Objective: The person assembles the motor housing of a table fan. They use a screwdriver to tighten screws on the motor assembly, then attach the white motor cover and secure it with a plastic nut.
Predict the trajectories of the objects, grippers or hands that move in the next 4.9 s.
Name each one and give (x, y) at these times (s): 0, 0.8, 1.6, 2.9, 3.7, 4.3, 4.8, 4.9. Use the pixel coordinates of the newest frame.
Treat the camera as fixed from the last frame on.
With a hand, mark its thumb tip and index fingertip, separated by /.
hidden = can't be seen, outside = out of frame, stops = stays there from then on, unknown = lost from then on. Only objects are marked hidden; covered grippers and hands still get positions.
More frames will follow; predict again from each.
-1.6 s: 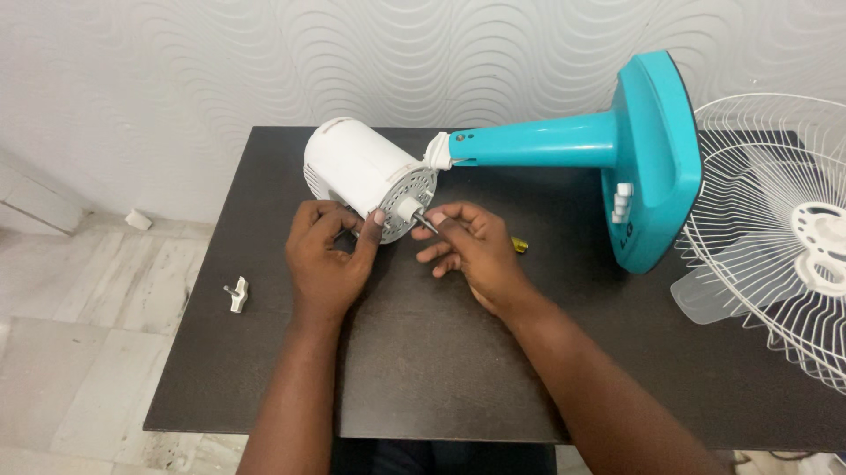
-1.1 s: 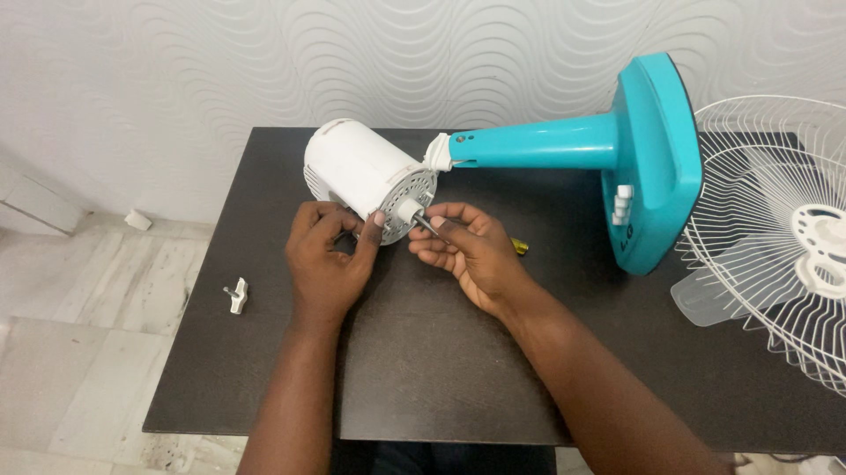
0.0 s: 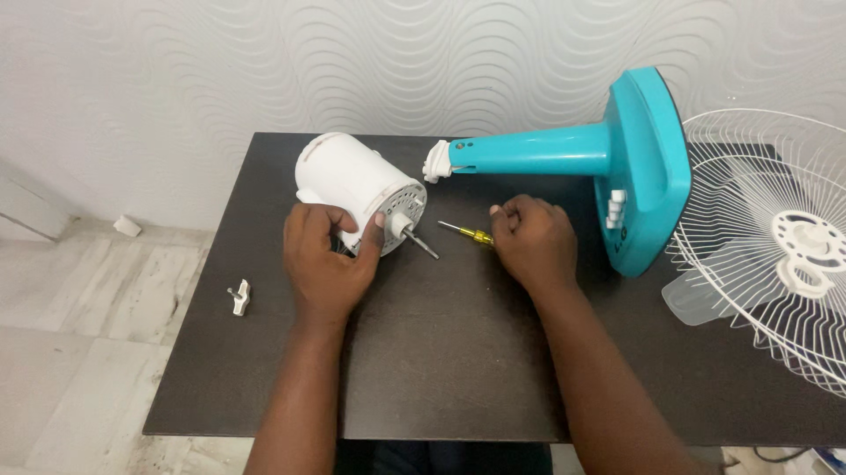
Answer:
white plastic ring nut: (804, 277) (804, 277) (804, 277) (823, 272) (799, 269) (557, 298) (454, 256) (447, 242)
left hand: (381, 218)/(349, 231) (441, 250)/(417, 251) (623, 298)/(615, 285) (813, 326)/(803, 310) (759, 322)/(755, 309) (530, 303)/(522, 301) (441, 281)/(435, 277) (440, 277)/(438, 272)
right hand: (495, 211)/(507, 216) (494, 265)/(513, 235) (603, 290)/(592, 280) (792, 313)/(821, 273) (773, 304)/(807, 273) (554, 332)/(560, 304) (454, 285)/(463, 269) (446, 269)/(454, 249)

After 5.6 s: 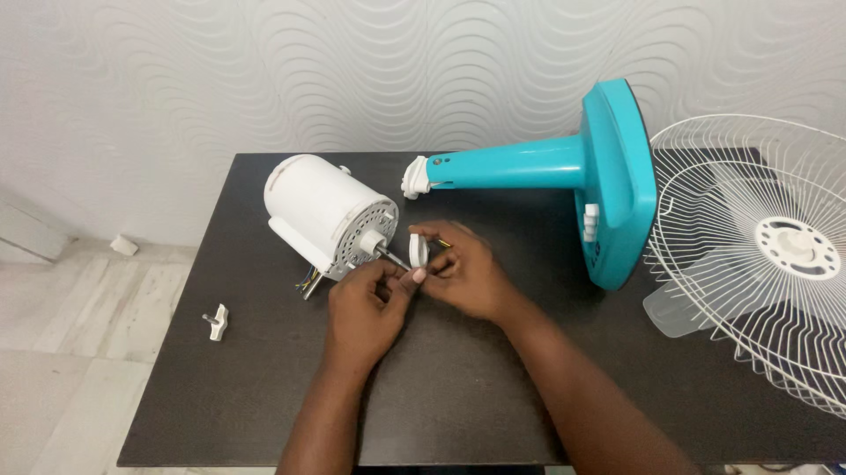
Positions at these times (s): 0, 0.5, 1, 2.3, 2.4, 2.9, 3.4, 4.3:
white fan motor housing: (329, 214) (335, 207) (336, 206) (334, 199) (337, 198) (341, 195) (348, 201) (347, 200)
white plastic ring nut: (418, 251) (419, 247) (426, 243) (419, 246) (419, 247) (416, 243) (408, 239) (428, 268)
left hand: (418, 274)/(401, 279) (417, 265)/(401, 273) (410, 262)/(401, 257) (358, 251)/(330, 247) (352, 249)/(307, 235) (364, 249)/(274, 185) (377, 250)/(285, 191) (370, 248)/(281, 191)
right hand: (416, 277)/(413, 229) (418, 276)/(414, 227) (420, 269)/(422, 220) (405, 269)/(417, 224) (404, 267)/(416, 224) (402, 266)/(413, 220) (405, 259)/(409, 216) (422, 290)/(437, 271)

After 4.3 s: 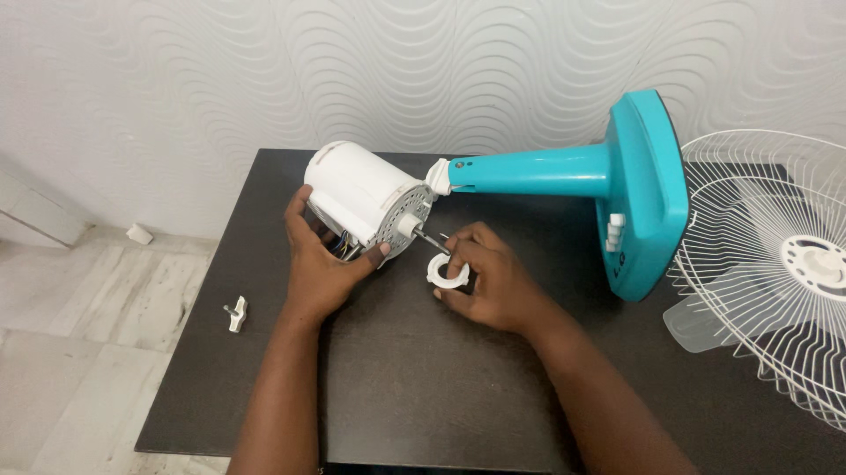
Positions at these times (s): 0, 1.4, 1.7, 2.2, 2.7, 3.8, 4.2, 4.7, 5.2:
white fan motor housing: (366, 199) (358, 204) stops
left hand: (388, 249)/(302, 189) (390, 262)/(311, 193) (391, 261)/(309, 193) (391, 266)/(315, 194) (393, 265)/(312, 192) (391, 254)/(302, 181) (393, 249)/(297, 180) (381, 236)/(288, 180) (381, 226)/(306, 157)
right hand: (439, 294)/(455, 276) (433, 277)/(453, 266) (438, 274)/(452, 263) (465, 267)/(477, 260) (494, 241)/(504, 242) (511, 228)/(521, 228) (530, 199)/(534, 198) (541, 181)/(551, 179) (537, 185)/(542, 177)

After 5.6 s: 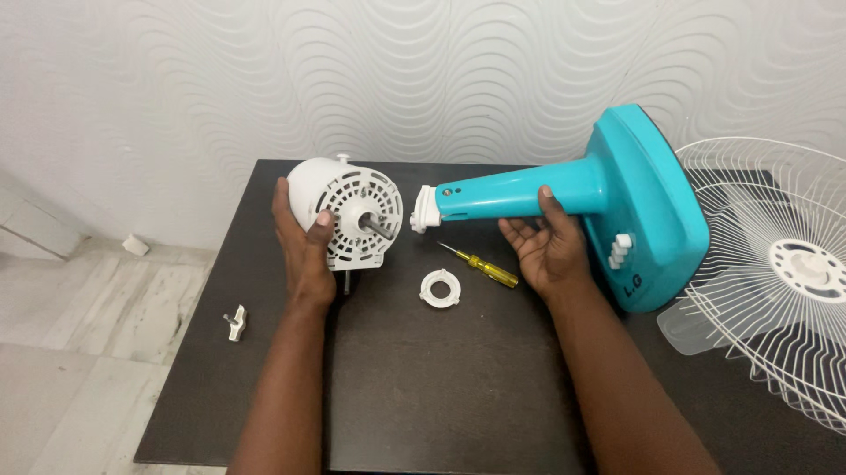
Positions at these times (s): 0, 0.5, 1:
left hand: (328, 211)/(275, 179) (340, 220)/(286, 183) (354, 222)/(287, 180)

